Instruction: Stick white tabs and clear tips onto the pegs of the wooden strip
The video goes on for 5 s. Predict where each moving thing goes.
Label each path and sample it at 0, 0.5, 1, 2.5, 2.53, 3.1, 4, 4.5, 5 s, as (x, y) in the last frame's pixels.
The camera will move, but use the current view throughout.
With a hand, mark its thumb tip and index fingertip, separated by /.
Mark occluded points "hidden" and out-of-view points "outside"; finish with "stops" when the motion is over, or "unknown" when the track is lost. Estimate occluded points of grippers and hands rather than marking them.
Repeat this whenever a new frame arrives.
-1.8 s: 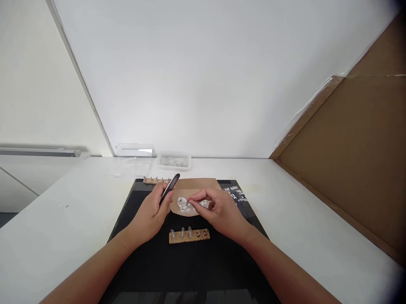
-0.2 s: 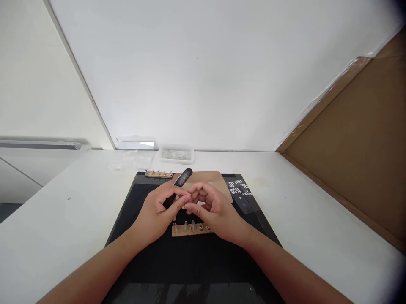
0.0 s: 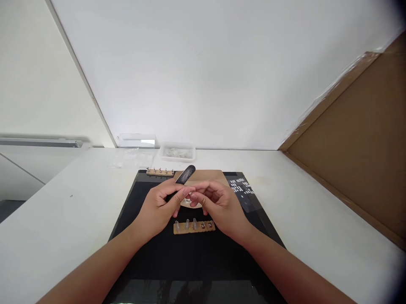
black nail file: (175, 188) (176, 189) (179, 194) stops
clear nail tip: (191, 193) (193, 189) (194, 188) (195, 185) (196, 181) (194, 182) (193, 187) stops
left hand: (189, 190)/(194, 194) (181, 190)/(186, 174) (187, 194)/(194, 188) (185, 190)/(182, 216) (185, 190)/(182, 216) (185, 191)/(186, 207) (187, 192)/(190, 181) (186, 194)/(189, 185) (183, 190)/(187, 185)
right hand: (191, 192)/(189, 191) (200, 189)/(193, 189) (200, 187)/(200, 189) (198, 181)/(201, 193) (198, 181)/(201, 193) (198, 181)/(200, 191) (196, 185)/(197, 183) (196, 186)/(196, 191) (195, 184)/(196, 191)

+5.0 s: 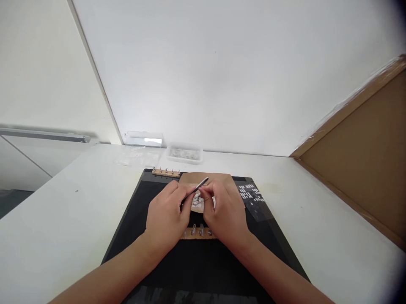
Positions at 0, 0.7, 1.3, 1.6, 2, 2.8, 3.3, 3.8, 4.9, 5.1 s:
clear nail tip: (199, 189) (199, 188) (200, 190) (201, 188) (205, 181) (203, 184) (198, 190) (204, 185) (198, 191) (199, 190)

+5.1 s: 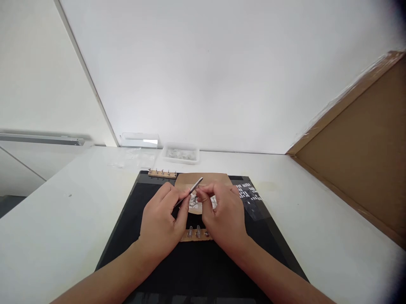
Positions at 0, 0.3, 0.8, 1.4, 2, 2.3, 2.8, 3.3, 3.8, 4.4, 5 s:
black nail file: (184, 197) (183, 197) (183, 197) (185, 196) (185, 197) (185, 198) (170, 193) (168, 199) hidden hidden hidden
clear nail tip: (195, 191) (192, 193) (192, 191) (198, 185) (197, 187) (196, 189) (199, 192) (198, 192) (195, 197) (198, 205) (198, 211)
left hand: (186, 197)/(191, 197) (186, 195)/(190, 195) (186, 196)/(191, 194) (186, 195)/(191, 193) (188, 197)/(193, 195) (188, 198)/(193, 196) (173, 192)/(174, 182) (177, 193)/(176, 195) (193, 199)/(200, 202) (197, 204)/(200, 208) (199, 212)/(194, 220)
right hand: (202, 187)/(202, 195) (199, 188)/(199, 197) (200, 186)/(200, 195) (201, 184)/(203, 193) (201, 185)/(201, 193) (202, 186)/(203, 195) (202, 188)/(202, 188) (202, 190)/(208, 192) (200, 197)/(206, 205) (206, 204)/(210, 216) (198, 214)/(205, 208)

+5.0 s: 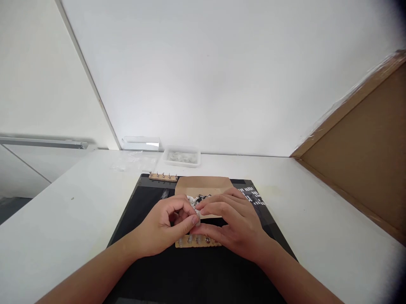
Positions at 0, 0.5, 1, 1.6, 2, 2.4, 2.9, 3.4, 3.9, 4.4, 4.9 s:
clear nail tip: (197, 216) (203, 224) (210, 235) stops
left hand: (198, 218)/(194, 226) (195, 213)/(199, 227) (188, 212)/(197, 220) (191, 218)/(197, 227) (193, 222)/(193, 231) (193, 223)/(185, 236) (194, 223)/(188, 235) (193, 222)/(185, 235) (193, 222)/(194, 231) (188, 213)/(195, 216) (174, 206)/(192, 183)
right hand: (197, 220)/(205, 213) (199, 229)/(206, 220) (208, 248)/(213, 229) (208, 253)/(213, 234) (209, 251)/(214, 233) (210, 252)/(208, 229) (211, 249)/(210, 231) (212, 251)/(198, 224) (211, 256)/(207, 230) (213, 202)/(213, 204) (220, 189)/(210, 186)

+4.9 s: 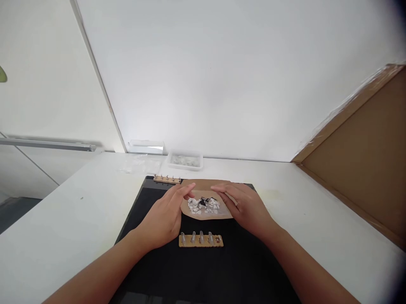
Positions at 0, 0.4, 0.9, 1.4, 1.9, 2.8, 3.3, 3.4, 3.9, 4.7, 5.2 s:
clear nail tip: hidden hidden hidden hidden hidden (192, 163) (199, 199) (196, 201) (198, 206) (205, 193) (205, 186)
left hand: (178, 206)/(196, 185) (184, 202)/(191, 187) (182, 201)/(181, 184) (181, 210)/(176, 199) (182, 208)/(176, 197) (174, 194)/(178, 188) (190, 205)/(196, 195) (190, 205)/(197, 197) (192, 205)/(196, 206) (174, 187)/(170, 195) (169, 202)/(163, 206)
right hand: (222, 192)/(212, 189) (226, 184)/(218, 185) (223, 182)/(211, 173) (185, 160)/(187, 156) (186, 157)/(188, 153) (189, 161)/(196, 160) (201, 201)/(202, 199) (201, 203)/(200, 201) (201, 212)/(197, 205) (209, 191)/(208, 196) (211, 187)/(204, 185)

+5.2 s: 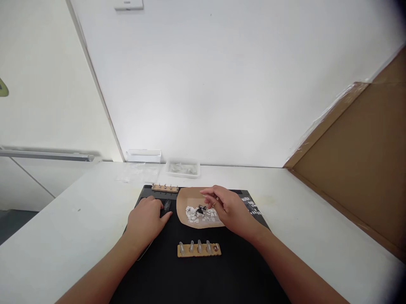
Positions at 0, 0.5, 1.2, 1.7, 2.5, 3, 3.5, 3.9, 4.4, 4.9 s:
black nail file: (154, 225) (157, 216) (166, 202) (181, 210) stops
clear nail tip: (202, 194) (202, 199) (204, 198) (198, 201) (194, 205) (195, 197) (197, 195) (191, 203) stops
left hand: (168, 211)/(161, 215) (164, 206)/(161, 216) (170, 194)/(172, 198) (185, 205)/(188, 213) (188, 208)/(189, 222) (189, 205)/(189, 222) (188, 206)/(186, 224) (186, 206)/(186, 222) (183, 208)/(192, 201) (184, 210)/(192, 204)
right hand: (208, 195)/(201, 194) (206, 200)/(202, 202) (207, 197)/(205, 202) (201, 200)/(202, 205) (199, 202)/(201, 212) (199, 196)/(202, 207) (200, 196)/(203, 207) (196, 197)/(200, 209) stops

